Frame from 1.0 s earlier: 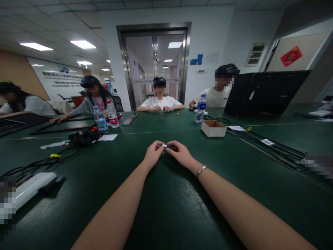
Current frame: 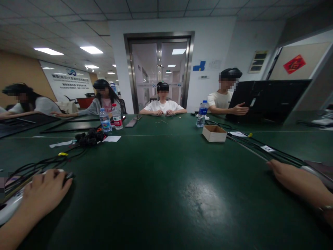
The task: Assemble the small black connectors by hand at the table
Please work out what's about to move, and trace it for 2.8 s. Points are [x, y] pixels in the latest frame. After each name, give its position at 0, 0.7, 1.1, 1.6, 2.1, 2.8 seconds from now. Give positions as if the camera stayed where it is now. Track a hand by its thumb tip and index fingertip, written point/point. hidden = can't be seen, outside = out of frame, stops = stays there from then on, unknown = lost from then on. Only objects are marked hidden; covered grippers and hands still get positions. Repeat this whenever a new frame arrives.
small black connector with metal tip: [68, 177] [92, 169] [145, 158] [158, 150] [169, 149] [168, 151]
left hand: [71, 181]/[70, 179] [90, 171]/[94, 169] [143, 160]/[146, 159] [160, 152]/[161, 151] [168, 147]/[167, 145] [167, 150]/[165, 148]
right hand: [270, 165]/[271, 170] [273, 162]/[275, 171] [272, 162]/[274, 168] [213, 153]/[215, 152] [166, 154]/[167, 153] [168, 156]/[167, 151]

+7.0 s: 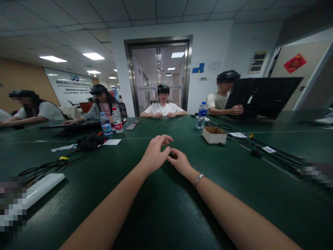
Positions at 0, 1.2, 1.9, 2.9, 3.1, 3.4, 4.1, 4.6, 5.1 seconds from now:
small black connector with metal tip: hidden [166, 155] [166, 152] [165, 152] [167, 151] [170, 146] [169, 146] stops
left hand: [171, 150]/[174, 145] [162, 154]/[162, 152] [160, 148]/[161, 154] [162, 151]/[163, 150] [164, 150]/[164, 149] [167, 146]/[167, 145] [167, 146]/[167, 145] [166, 147]/[166, 144] [166, 147]/[165, 140]

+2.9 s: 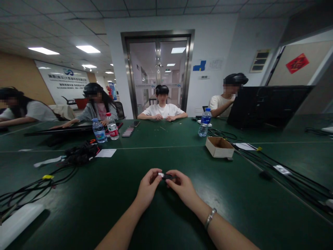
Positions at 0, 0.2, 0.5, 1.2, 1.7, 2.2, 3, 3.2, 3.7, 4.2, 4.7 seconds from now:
small black connector with metal tip: [166, 176] [168, 174] [171, 165] [169, 163] [169, 164] [168, 162] [169, 162] [169, 163] [169, 161] stops
left hand: [162, 176]/[163, 172] [165, 174]/[164, 171] [168, 165]/[167, 162] [167, 164]/[167, 162] [166, 165]/[167, 161] [167, 165]/[165, 156] [167, 164]/[167, 159] [167, 163]/[167, 160] [167, 164]/[166, 160] [168, 165]/[165, 158] [166, 160]/[165, 158]
right hand: [167, 180]/[166, 175] [167, 179]/[166, 172] [169, 170]/[168, 164] [169, 168]/[169, 162] [169, 162]/[169, 161] [168, 167]/[168, 163] [169, 159]/[171, 167] [168, 162]/[171, 167] [168, 165]/[169, 162] [170, 159]/[171, 165] [171, 158]/[170, 163]

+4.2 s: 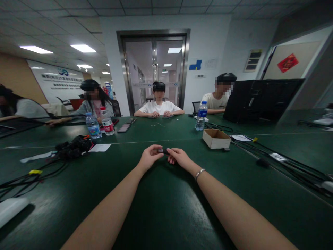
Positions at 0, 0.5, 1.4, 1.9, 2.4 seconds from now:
left hand: [164, 154]/[161, 148] [162, 150]/[161, 149] [161, 151]/[161, 149] [161, 149]/[161, 152] [160, 147]/[161, 153]

